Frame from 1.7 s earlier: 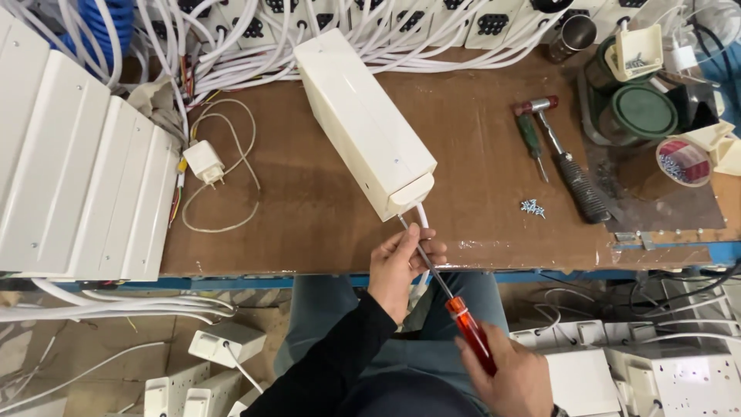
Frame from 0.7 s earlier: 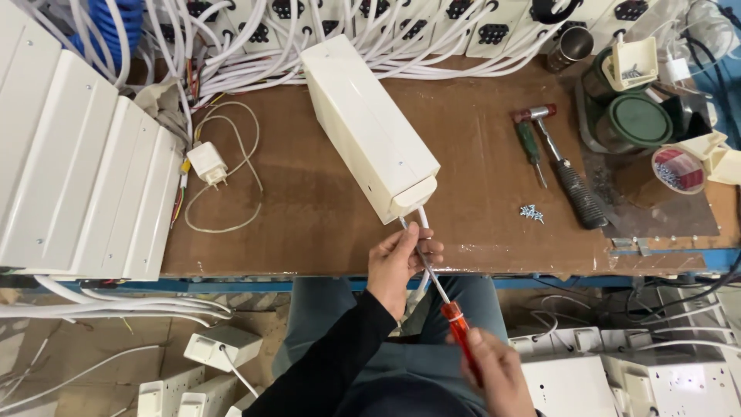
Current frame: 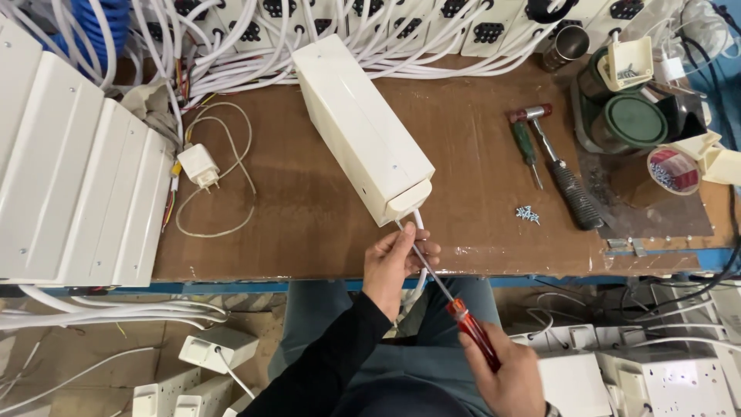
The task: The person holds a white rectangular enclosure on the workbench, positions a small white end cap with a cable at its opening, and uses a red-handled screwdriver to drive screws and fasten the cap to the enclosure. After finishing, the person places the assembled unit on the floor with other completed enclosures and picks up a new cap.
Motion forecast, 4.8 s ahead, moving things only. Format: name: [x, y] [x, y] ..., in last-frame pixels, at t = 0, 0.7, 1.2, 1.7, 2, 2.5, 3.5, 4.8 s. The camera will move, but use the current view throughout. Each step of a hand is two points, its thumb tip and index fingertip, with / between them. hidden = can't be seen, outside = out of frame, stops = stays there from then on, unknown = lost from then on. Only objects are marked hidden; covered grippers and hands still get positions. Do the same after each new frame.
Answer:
red-handled screwdriver: [453, 302] [447, 307] [448, 307] [446, 306] [447, 304] [448, 309] [485, 286] [475, 286]
left hand: [408, 228]/[426, 237] [405, 226]/[423, 236] [403, 224]/[422, 233] [403, 226]/[420, 232] [401, 225]/[416, 230] [403, 229]/[419, 235] [431, 204]/[452, 211] [430, 204]/[447, 214]
right hand: [471, 336]/[466, 338] [477, 336]/[462, 345] [482, 335]/[455, 361] [482, 334]/[453, 362] [470, 340]/[466, 330] [463, 344]/[467, 330] [496, 319]/[509, 302] [500, 327]/[486, 324]

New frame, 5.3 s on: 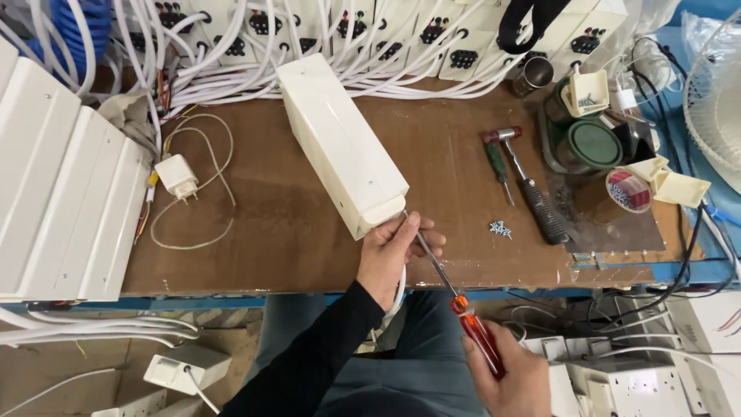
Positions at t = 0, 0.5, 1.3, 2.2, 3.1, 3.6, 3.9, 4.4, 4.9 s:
red-handled screwdriver: [456, 298] [456, 298] [456, 296] [454, 297] [423, 316] [417, 319] [415, 318] [421, 311] [425, 288]
left hand: [413, 218]/[428, 227] [411, 217]/[427, 225] [411, 217]/[426, 223] [412, 219]/[427, 228] [380, 245]/[399, 249] [376, 241]/[394, 242] [374, 238]/[392, 240] [372, 235]/[393, 238] [373, 217]/[391, 220]
right hand: [481, 335]/[466, 336] [477, 339]/[466, 339] [484, 333]/[470, 336] [485, 320]/[467, 346] [438, 355]/[445, 342] [448, 337]/[421, 354] [436, 345]/[424, 347] [427, 345]/[440, 319] [429, 314]/[443, 294]

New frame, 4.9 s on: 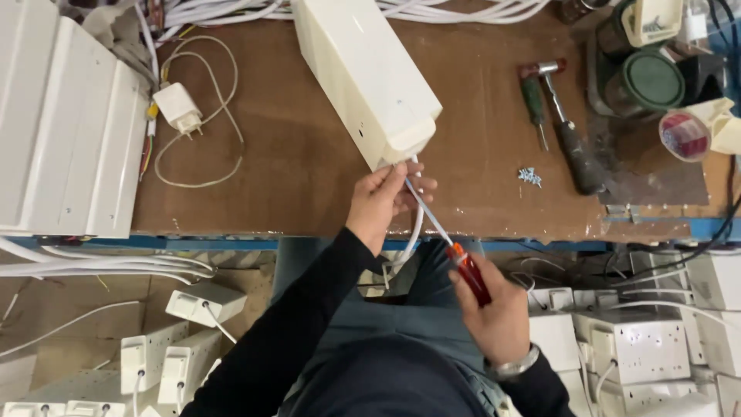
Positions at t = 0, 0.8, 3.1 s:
white enclosure with end cap and cable: [365, 72] [365, 72] [365, 33]
red-handled screwdriver: [453, 246] [443, 210] [438, 198]
left hand: [402, 165]/[422, 169] [398, 131]/[414, 137] [312, 2]/[300, 11]
right hand: [455, 273]/[471, 253] [453, 220]/[445, 217] [444, 207]/[446, 193]

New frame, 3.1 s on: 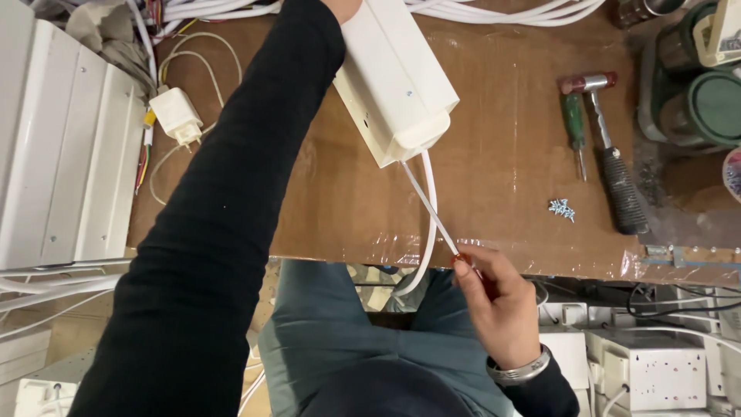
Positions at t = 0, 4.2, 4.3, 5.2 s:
red-handled screwdriver: [456, 254] [502, 248] [502, 253] [503, 210]
right hand: [462, 266]/[466, 249] [528, 256]/[504, 258] [526, 255]/[503, 257] [433, 127]/[415, 148]

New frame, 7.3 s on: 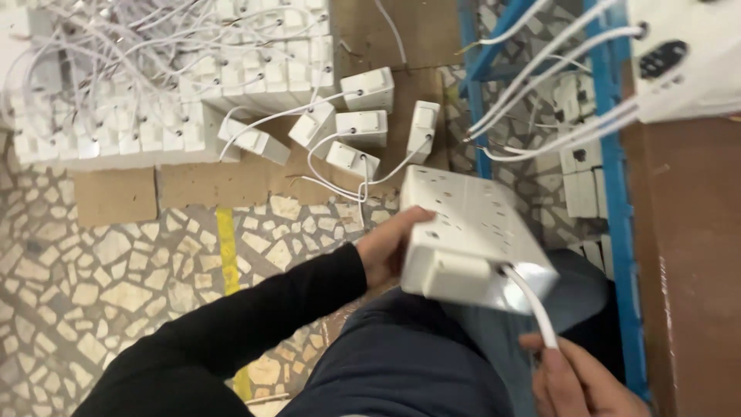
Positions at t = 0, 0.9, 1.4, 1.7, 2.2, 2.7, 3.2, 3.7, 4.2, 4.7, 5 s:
white enclosure with end cap and cable: [475, 241] [286, 191] [234, 148] [219, 128] [219, 141] [215, 135] [216, 126] [230, 129] [230, 129] [230, 129] hidden
left hand: [430, 213]/[442, 227] [289, 211]/[299, 205] [196, 178]/[199, 178] [163, 151]/[165, 153] [118, 153]/[126, 146] [113, 151]/[122, 144] [160, 133]/[165, 133] [329, 135]/[337, 119] [512, 178]/[519, 170] outside outside

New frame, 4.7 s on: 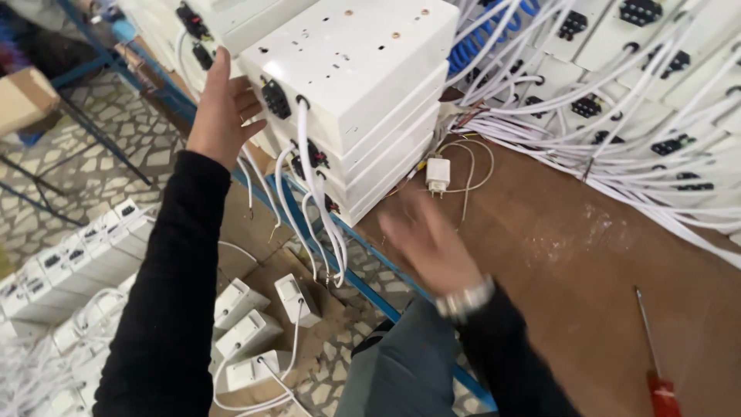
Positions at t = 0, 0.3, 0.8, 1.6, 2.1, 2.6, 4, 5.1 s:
white enclosure with exposed black terminal block: [347, 64] [367, 66] [385, 59] [560, 256] [570, 275] [571, 274] [576, 267] [576, 276]
left hand: [226, 61]/[231, 72] [294, 67]/[287, 76] [372, 71]/[356, 41] [617, 368]/[645, 342] [579, 391]/[624, 360] [561, 382]/[607, 354] [476, 404]/[474, 367] outside
right hand: [392, 228]/[399, 193] [365, 137]/[387, 115] [470, 115]/[453, 104] [589, 376]/[566, 352] [578, 404]/[555, 399] [584, 390]/[562, 399] [610, 402]/[578, 401] outside

